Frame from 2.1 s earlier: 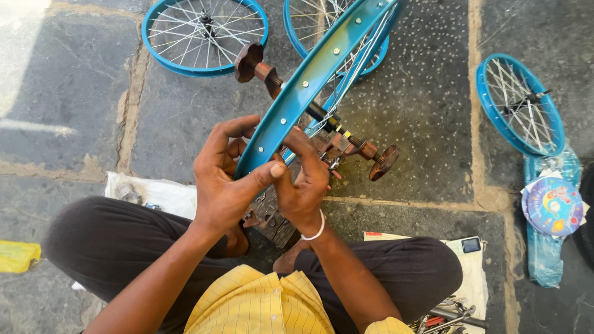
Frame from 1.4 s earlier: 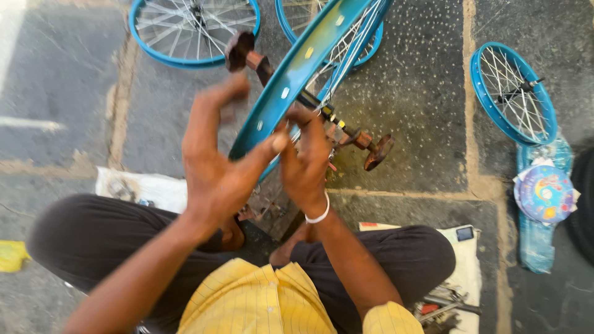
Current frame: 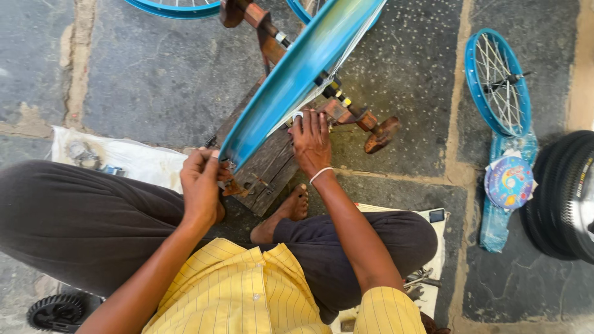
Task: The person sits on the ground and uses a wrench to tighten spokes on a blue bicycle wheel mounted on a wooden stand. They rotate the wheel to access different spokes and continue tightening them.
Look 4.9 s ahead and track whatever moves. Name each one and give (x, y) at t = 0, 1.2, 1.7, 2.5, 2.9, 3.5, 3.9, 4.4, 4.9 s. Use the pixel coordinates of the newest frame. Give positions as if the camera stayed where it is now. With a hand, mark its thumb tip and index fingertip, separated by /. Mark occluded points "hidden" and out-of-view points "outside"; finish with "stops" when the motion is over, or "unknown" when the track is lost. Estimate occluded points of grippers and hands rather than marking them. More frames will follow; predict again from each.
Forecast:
blue spoked bicycle wheel: (302, 70) (302, 71) (303, 68) (297, 69) (299, 67) (358, 62) (362, 73) (362, 63) (293, 56)
small round metal spoke wrench: (298, 116) (297, 117) (296, 116) (295, 117) (291, 127) (314, 130) (318, 138) (319, 123) (328, 127)
left hand: (216, 156)/(223, 159) (251, 166)/(234, 166) (248, 163)/(233, 155) (250, 164)/(236, 151) (243, 169)/(229, 152) (302, 154)/(281, 96) (304, 159)/(280, 103) (311, 144)/(312, 43) (194, 120)/(228, 119)
right hand: (298, 128)/(298, 117) (295, 128)/(298, 114) (293, 128)/(296, 113) (295, 128)/(297, 115) (289, 138)/(292, 126) (308, 142)/(306, 90) (298, 113)/(315, 110) (305, 130)/(322, 95) (324, 141)/(330, 133)

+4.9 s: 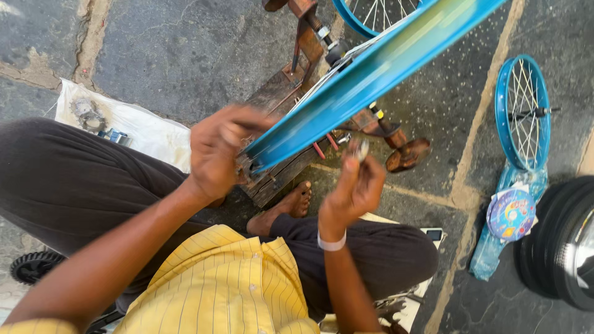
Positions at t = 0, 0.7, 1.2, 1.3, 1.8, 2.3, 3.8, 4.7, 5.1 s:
blue spoked bicycle wheel: (357, 79) (291, 83) (289, 87) (290, 84) (292, 87) (297, 81) (316, 63) (396, 106) (397, 104)
small round metal spoke wrench: (359, 148) (313, 184) (275, 167) (271, 168) (258, 165) (258, 160) (321, 148) (329, 156) (335, 162)
left hand: (238, 127)/(269, 127) (311, 72)/(308, 61) (311, 71)/(305, 63) (310, 70)/(304, 62) (313, 70)/(304, 64) (314, 67)/(301, 64) (287, 82)/(271, 94) (310, 158)/(302, 142) (323, 152)/(311, 146)
right hand: (353, 162)/(360, 154) (306, 195)/(308, 189) (269, 175)/(271, 173) (261, 174)/(270, 174) (246, 158)/(262, 165) (248, 153)/(264, 159) (309, 155)/(319, 148) (328, 183)/(335, 131) (323, 160)/(347, 157)

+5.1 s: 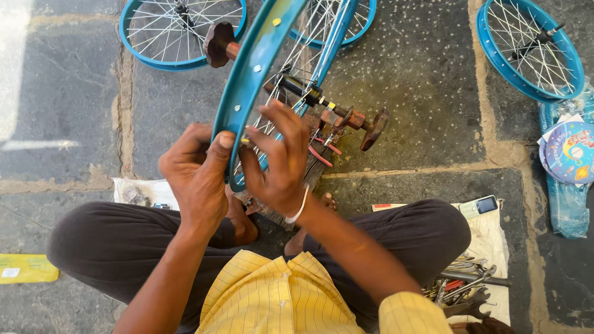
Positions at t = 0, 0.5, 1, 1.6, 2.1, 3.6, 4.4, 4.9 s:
blue spoked bicycle wheel: (281, 79) (259, 68) (341, 51) (314, 97) (309, 98) (309, 106) (305, 70) (269, 88)
small round metal spoke wrench: (246, 141) (322, 113) (326, 195) (277, 181) (237, 185) (247, 184) (274, 144) (269, 143)
left hand: (230, 135)/(233, 138) (190, 139)/(216, 132) (290, 93)/(285, 84) (290, 94)/(280, 95) (286, 94)/(277, 96) (286, 98)/(279, 99) (233, 140)/(240, 155) (222, 159)/(225, 157)
right hand: (241, 144)/(249, 132) (318, 126)/(325, 116) (322, 200)/(326, 197) (275, 190)/(276, 186) (223, 181)/(237, 181) (243, 179)/(243, 169) (272, 156)/(280, 139) (240, 177)/(232, 147)

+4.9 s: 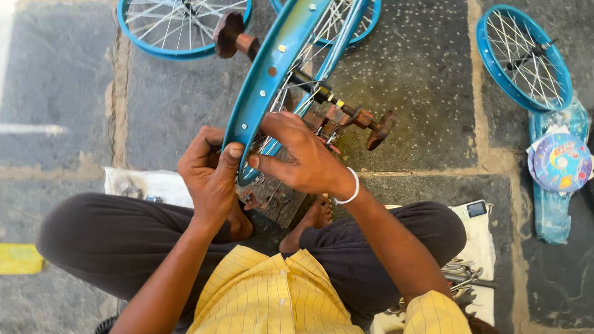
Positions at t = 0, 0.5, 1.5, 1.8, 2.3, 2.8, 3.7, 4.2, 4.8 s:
blue spoked bicycle wheel: (292, 79) (323, 75) (302, 79) (307, 80) (304, 79) (272, 71) (293, 76) (290, 57) (301, 41)
small round metal spoke wrench: (283, 134) (283, 130) (302, 130) hidden hidden hidden (302, 121) (276, 128) (278, 120)
left hand: (239, 144)/(239, 143) (270, 121)/(274, 125) (227, 148)/(236, 155) (249, 164)/(243, 156) (258, 169)/(245, 148) (239, 150)/(211, 127) (255, 164)/(242, 154) (257, 152)/(235, 107) (266, 132)/(245, 83)
right hand: (254, 164)/(249, 134) (272, 148)/(287, 131) (300, 130)/(306, 118) (303, 126)/(307, 115) (305, 127)/(308, 119) (304, 128)/(308, 118) (300, 131)/(303, 121) (259, 125)/(259, 105) (251, 119)/(279, 95)

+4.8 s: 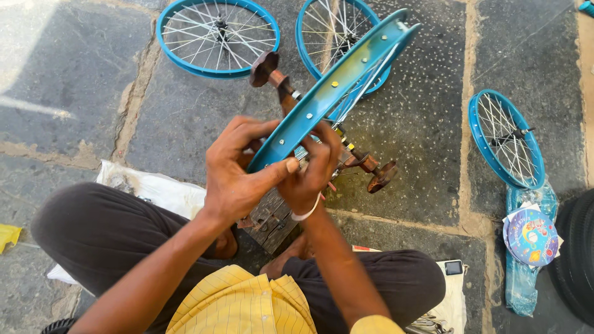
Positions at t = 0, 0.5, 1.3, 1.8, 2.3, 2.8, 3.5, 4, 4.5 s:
blue spoked bicycle wheel: (332, 97) (331, 101) (319, 100) (310, 116) (309, 125) (307, 123) (308, 111) (301, 124) (316, 106)
small round metal spoke wrench: (301, 155) (317, 141) (338, 123) (314, 150) (301, 165) (302, 165) (302, 163) (302, 162) (280, 174)
left hand: (294, 163)/(281, 122) (297, 167)/(280, 124) (304, 142)/(293, 99) (220, 153)/(229, 160) (256, 199)/(244, 182) (265, 196)/(250, 196) (292, 159)/(271, 117) (265, 193)/(253, 190) (266, 196)/(250, 155)
right hand: (279, 151)/(303, 135) (300, 148)/(298, 122) (333, 140)/(340, 131) (300, 166)/(301, 158) (301, 170)/(303, 162) (302, 172)/(304, 165) (302, 175)/(304, 167) (300, 169)/(302, 162) (281, 186)/(288, 171)

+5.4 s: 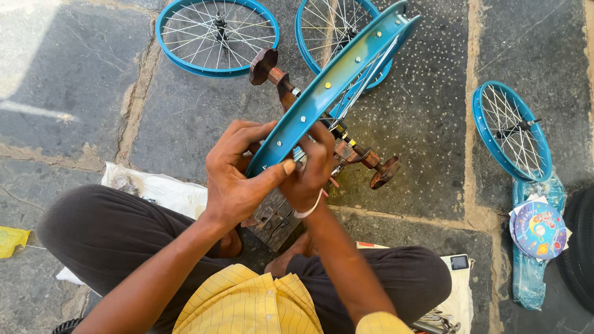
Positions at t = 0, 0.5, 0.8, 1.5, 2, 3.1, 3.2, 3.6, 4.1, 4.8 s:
blue spoked bicycle wheel: (332, 97) (312, 94) (304, 111) (308, 116) (304, 113) (287, 95) (291, 98) (296, 113) (301, 100) (327, 89)
small round metal spoke wrench: (299, 154) (319, 127) (301, 152) hidden hidden hidden hidden (305, 147) (296, 157) (302, 139)
left hand: (289, 165)/(276, 122) (280, 145)/(275, 105) (205, 150)/(222, 156) (246, 185)/(243, 177) (262, 186)/(249, 169) (294, 133)/(260, 83) (290, 141)/(257, 96) (259, 189)/(243, 167) (245, 183)/(231, 161) (291, 156)/(276, 114)
right hand: (274, 146)/(297, 132) (309, 146)/(323, 131) (300, 157)/(302, 147) (303, 156)/(307, 148) (299, 157)/(306, 144) (300, 159)/(305, 145) (302, 158)/(306, 146) (302, 158)/(306, 146) (293, 167)/(296, 159) (285, 138)/(296, 113)

